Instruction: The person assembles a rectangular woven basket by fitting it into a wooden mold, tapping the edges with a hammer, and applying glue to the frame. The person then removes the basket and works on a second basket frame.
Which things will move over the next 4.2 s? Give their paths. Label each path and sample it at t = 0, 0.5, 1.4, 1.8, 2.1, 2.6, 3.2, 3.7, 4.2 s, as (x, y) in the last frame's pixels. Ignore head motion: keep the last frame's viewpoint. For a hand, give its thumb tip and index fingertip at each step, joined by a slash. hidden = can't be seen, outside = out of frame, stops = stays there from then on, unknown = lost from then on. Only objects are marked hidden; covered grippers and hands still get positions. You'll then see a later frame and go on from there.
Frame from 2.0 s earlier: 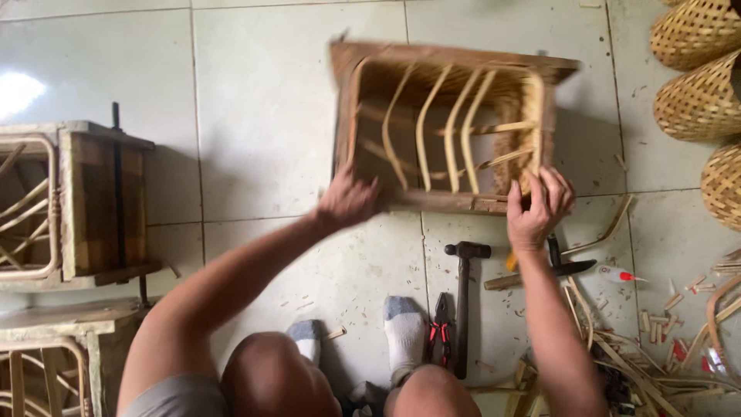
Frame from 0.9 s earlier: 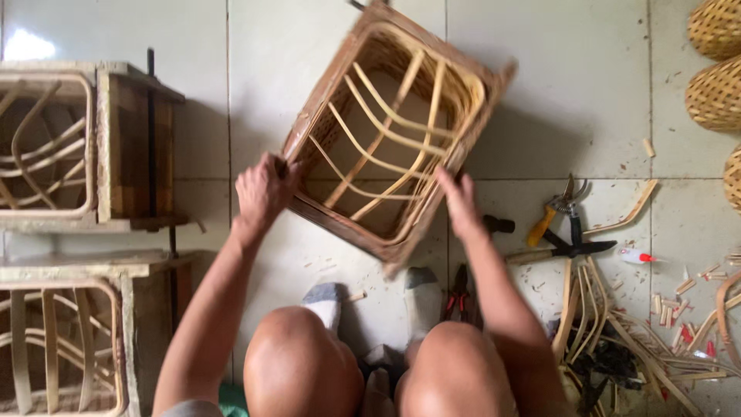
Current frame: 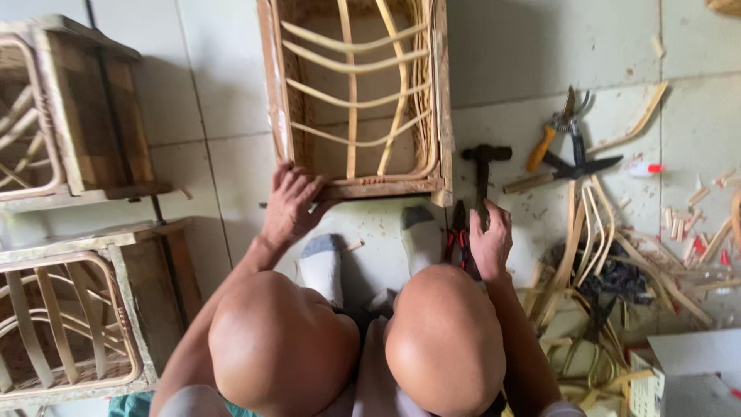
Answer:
wooden mold with woven basket: (357, 81) (361, 79) (369, 93) (364, 74) (366, 73) (367, 73) (368, 73) (378, 69) (381, 63)
hammer: (482, 206) (494, 198) (454, 206) (438, 206) (433, 212) (447, 213) (453, 211) (370, 213) (321, 149)
left hand: (336, 199)/(328, 175) (341, 207)/(360, 182) (343, 206)/(365, 182) (333, 187)/(295, 159) (325, 182)/(305, 158) (314, 145)/(308, 129) (314, 142)/(304, 124) (282, 161)/(304, 147) (281, 165)/(304, 150)
right hand: (473, 209)/(485, 197) (487, 170)/(494, 166) (444, 204)/(446, 184) (427, 207)/(425, 178) (424, 211)/(424, 181) (439, 209)/(438, 188) (444, 206)/(444, 183) (370, 215)/(356, 192) (317, 147)/(310, 125)

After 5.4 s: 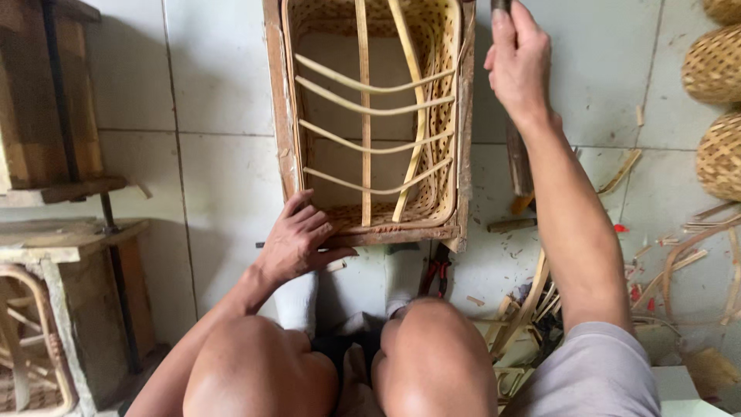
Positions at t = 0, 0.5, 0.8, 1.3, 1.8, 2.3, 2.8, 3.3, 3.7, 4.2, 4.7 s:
wooden mold with woven basket: (373, 110) (366, 107) (370, 109) (375, 106) (383, 104) (384, 93) (379, 103) (375, 104) (375, 117) (381, 132) (381, 128)
hammer: (512, 81) (483, 60) (474, 57) (457, 51) (346, 32) (332, 92) (507, 151) (509, 126) (512, 189) (479, 270) (414, 248)
left hand: (351, 250)/(328, 236) (344, 246)/(323, 231) (346, 249)/(326, 230) (317, 208)/(296, 174) (307, 194)/(285, 161) (309, 181)/(289, 151) (344, 232)/(354, 210) (327, 235)/(354, 215) (324, 241)/(354, 219) (319, 220)/(298, 188) (292, 206)/(282, 175)
right hand: (498, 13)/(487, 8) outside/(446, 12) outside/(423, 12) outside/(421, 1) outside/(309, 4) (301, 67)/(298, 70) (491, 98)/(483, 101) (490, 73)/(480, 69) (498, 159)/(489, 145) (457, 256)/(459, 236) (390, 247)/(384, 219)

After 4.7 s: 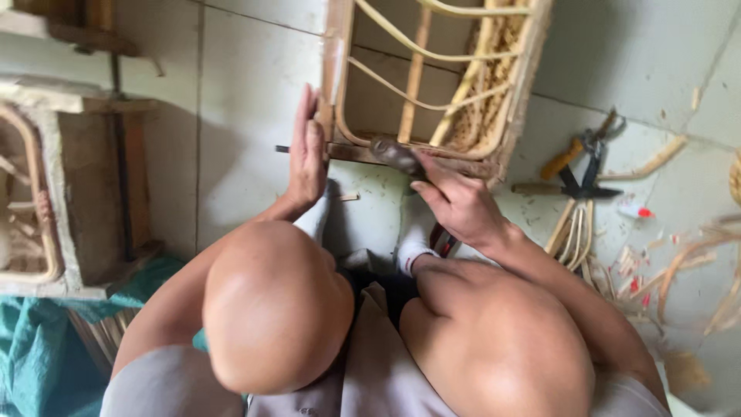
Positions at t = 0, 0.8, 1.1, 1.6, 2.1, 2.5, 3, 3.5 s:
wooden mold with woven basket: (431, 52) (440, 24) (441, 24) (440, 17) (440, 21) (440, 19) (439, 15) (428, 35)
hammer: (446, 189) (398, 68) (451, 12) (518, 30) outside outside (582, 105) (549, 120)
left hand: (315, 124)/(307, 88) (346, 138)/(317, 92) (347, 136)/(320, 95) (377, 176)/(384, 139) (368, 170)/(371, 138) (368, 167)/(370, 137) (370, 163)/(366, 133) (370, 180)/(359, 146)
right hand: (416, 186)/(417, 153) (373, 47)/(365, 17) outside outside outside outside (576, 71)/(580, 69) outside

